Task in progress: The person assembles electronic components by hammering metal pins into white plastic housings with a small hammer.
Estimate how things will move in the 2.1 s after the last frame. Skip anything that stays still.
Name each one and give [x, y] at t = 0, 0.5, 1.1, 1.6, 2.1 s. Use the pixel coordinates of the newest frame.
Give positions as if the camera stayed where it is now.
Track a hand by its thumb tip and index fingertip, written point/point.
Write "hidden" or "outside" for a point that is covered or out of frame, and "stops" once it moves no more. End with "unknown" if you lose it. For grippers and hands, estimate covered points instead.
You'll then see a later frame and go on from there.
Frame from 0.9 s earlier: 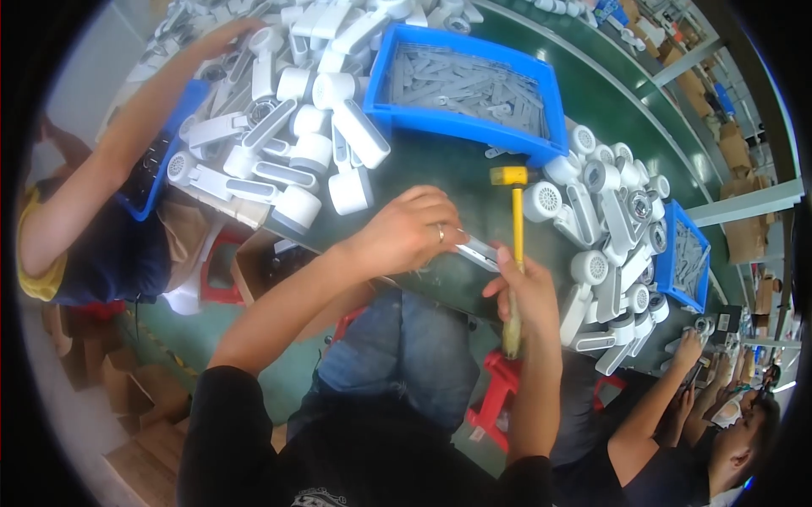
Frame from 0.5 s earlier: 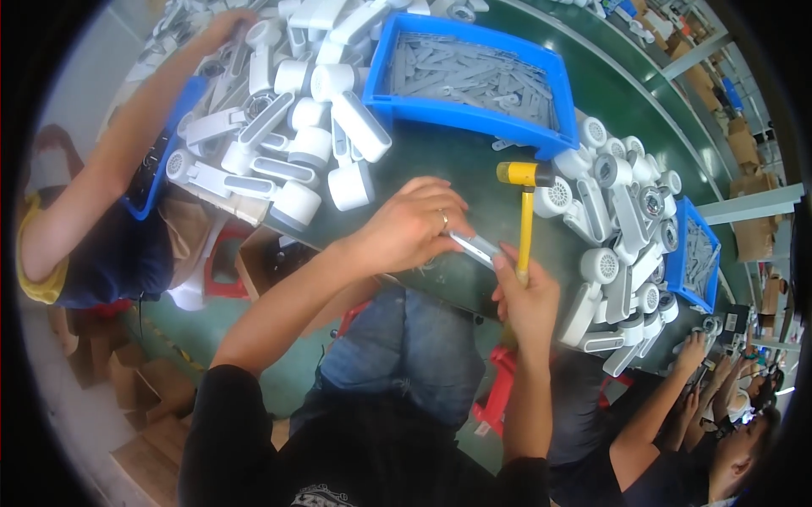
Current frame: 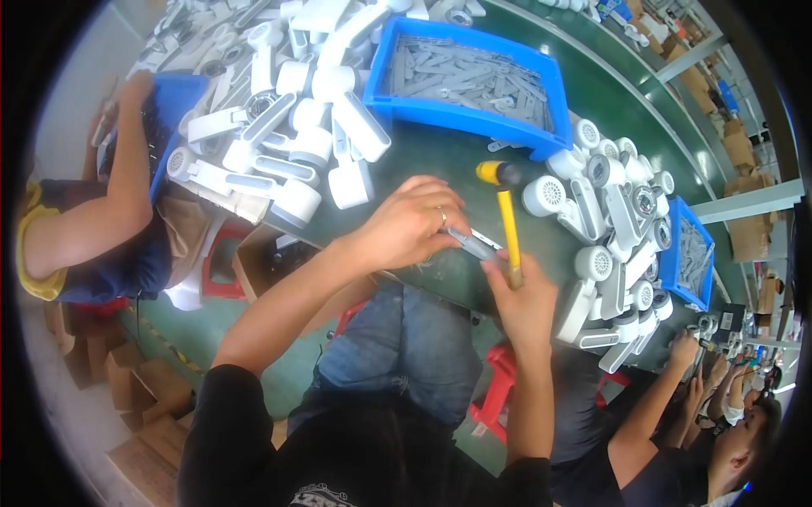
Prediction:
yellow-handled mallet: [507, 218] [643, 301] [601, 287] [551, 260] [562, 255]
left hand: [454, 245]/[463, 230] [440, 244]/[465, 207] [470, 189]/[481, 160] [474, 70]/[469, 65] [478, 255]/[469, 231]
right hand: [489, 263]/[503, 256] [605, 315]/[599, 316] [569, 305]/[574, 288] [519, 277]/[515, 266] [511, 279]/[510, 261]

